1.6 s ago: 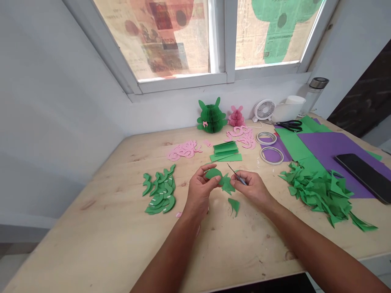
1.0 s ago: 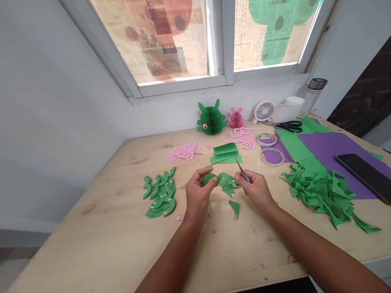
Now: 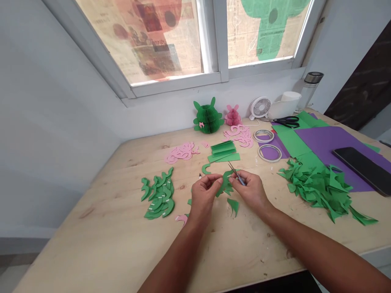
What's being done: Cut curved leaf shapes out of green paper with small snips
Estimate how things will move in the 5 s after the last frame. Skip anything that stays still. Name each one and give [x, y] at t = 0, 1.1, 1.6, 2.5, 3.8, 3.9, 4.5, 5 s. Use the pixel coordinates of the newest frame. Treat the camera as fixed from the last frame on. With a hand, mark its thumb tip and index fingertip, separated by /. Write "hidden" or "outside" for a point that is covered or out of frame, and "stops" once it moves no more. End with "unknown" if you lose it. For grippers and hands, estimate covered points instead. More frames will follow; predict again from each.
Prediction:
small thread snips: [237, 174] [227, 177] [225, 180] stops
wavy green paper piece: [225, 182] [216, 181] stops
left hand: [224, 179]/[222, 178] [216, 175]/[213, 176] stops
right hand: [230, 179]/[231, 184] [229, 180]/[227, 190] [227, 181]/[228, 195] [227, 180]/[223, 192] stops

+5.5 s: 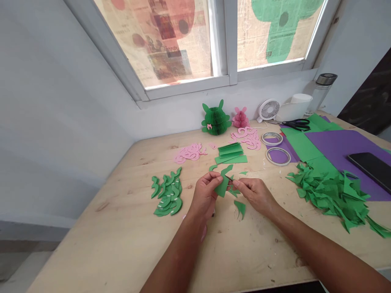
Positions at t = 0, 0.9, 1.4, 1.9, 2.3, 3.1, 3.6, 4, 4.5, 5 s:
small thread snips: [233, 181] [252, 171] [250, 170] [249, 170] [255, 168] [243, 175] [246, 174] [244, 174] [249, 172] [235, 177]
wavy green paper piece: [223, 183] [230, 188] [232, 178] [234, 178] [231, 170] [232, 184] [234, 182] [232, 184] [235, 185] [220, 176]
left hand: [224, 177]/[221, 179] [233, 183]/[228, 184] [231, 182]/[230, 183] [228, 182]/[233, 178] [220, 173]/[215, 168] [235, 187]/[233, 188] [234, 182]/[230, 185] [234, 184]/[231, 188] [238, 186]/[231, 189] [223, 178]/[217, 182]
right hand: [235, 182]/[231, 194] [241, 175]/[242, 178] [243, 173]/[241, 180] [239, 176]/[246, 182] [244, 174]/[247, 179] [236, 181]/[238, 186] [237, 180]/[241, 185] [236, 180]/[240, 186] [238, 177]/[244, 182] [236, 179]/[236, 190]

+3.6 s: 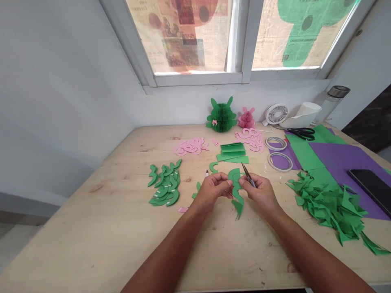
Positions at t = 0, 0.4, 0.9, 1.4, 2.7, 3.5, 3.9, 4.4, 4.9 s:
small thread snips: [249, 176] [247, 175] [251, 174] [237, 177] [232, 185] stops
wavy green paper piece: [235, 182] [234, 184] [236, 185] [223, 174] [223, 178] stops
left hand: [236, 182]/[231, 184] [236, 184]/[232, 188] [240, 187]/[232, 189] [226, 176]/[219, 180] [225, 182]/[221, 183] stops
right hand: [239, 180]/[242, 186] [238, 180]/[240, 186] [241, 177]/[245, 184] [238, 179]/[236, 190] [234, 185]/[233, 198] stops

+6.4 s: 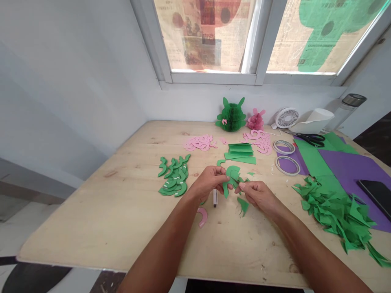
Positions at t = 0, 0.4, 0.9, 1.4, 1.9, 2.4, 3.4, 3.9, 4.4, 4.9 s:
right hand: [239, 183]/[237, 196] [239, 182]/[237, 194] [240, 181]/[246, 196] [240, 181]/[239, 195] stops

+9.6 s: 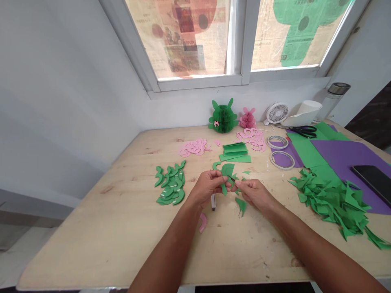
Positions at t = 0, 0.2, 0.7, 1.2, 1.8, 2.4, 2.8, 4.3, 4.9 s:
small thread snips: [234, 181] [234, 180] [234, 180] [234, 180] [233, 180] [235, 180] [246, 175] [251, 172] [238, 182]
wavy green paper piece: [227, 173] [227, 173] [227, 174] [227, 174] [226, 174] [225, 172] [228, 176] [230, 174] [220, 166]
left hand: [230, 177]/[224, 181] [230, 177]/[224, 181] [230, 176]/[223, 180] [229, 177]/[223, 181] [229, 176]/[223, 181] [228, 176]/[221, 179] [231, 181]/[223, 182] [235, 178]/[232, 180] [224, 169]/[224, 169]
right hand: [235, 179]/[234, 194] [236, 179]/[233, 193] [235, 179]/[232, 193] [236, 180]/[233, 194] [236, 179]/[233, 194] [236, 179]/[233, 192] [245, 171]/[238, 180] [242, 174]/[243, 180] [240, 176]/[234, 189]

